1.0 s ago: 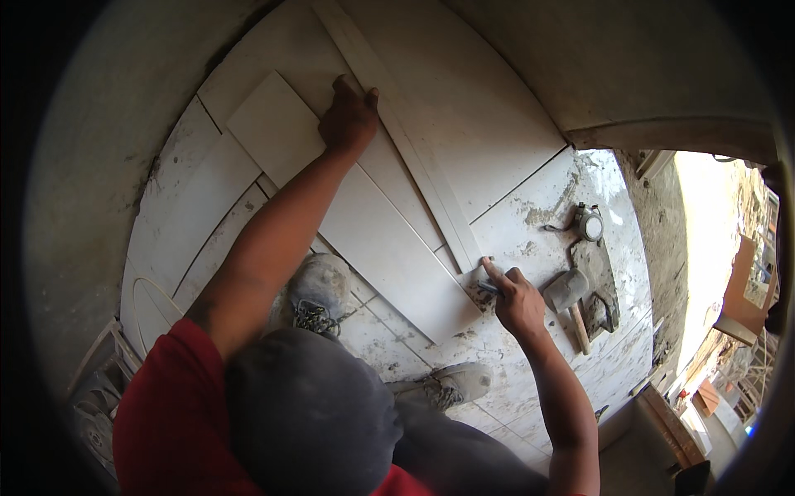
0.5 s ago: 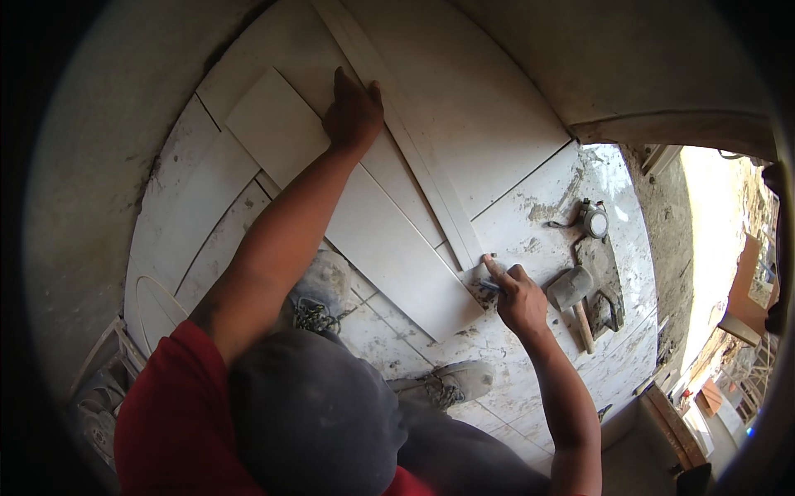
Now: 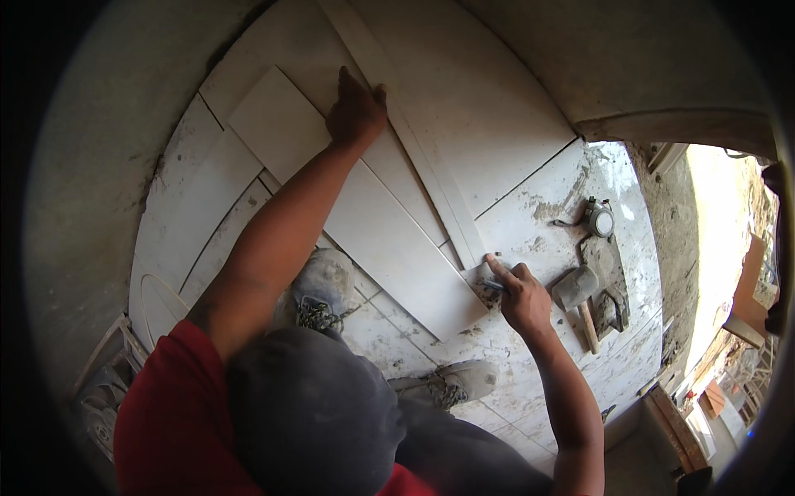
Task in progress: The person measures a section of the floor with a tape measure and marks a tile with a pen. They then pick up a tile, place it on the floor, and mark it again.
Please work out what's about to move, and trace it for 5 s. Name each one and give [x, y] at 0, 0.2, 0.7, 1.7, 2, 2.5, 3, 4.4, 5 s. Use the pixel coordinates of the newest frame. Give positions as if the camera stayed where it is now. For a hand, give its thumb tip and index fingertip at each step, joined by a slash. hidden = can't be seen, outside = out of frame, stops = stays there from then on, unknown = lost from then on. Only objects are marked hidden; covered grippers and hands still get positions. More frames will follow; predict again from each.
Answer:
left hand: [382, 87]/[338, 67] [379, 85]/[339, 70] [386, 87]/[345, 72] [383, 85]/[344, 73] [386, 86]/[349, 75] [382, 76]/[347, 72] [378, 74]/[348, 71] [377, 63]/[344, 67] [374, 64]/[343, 65]

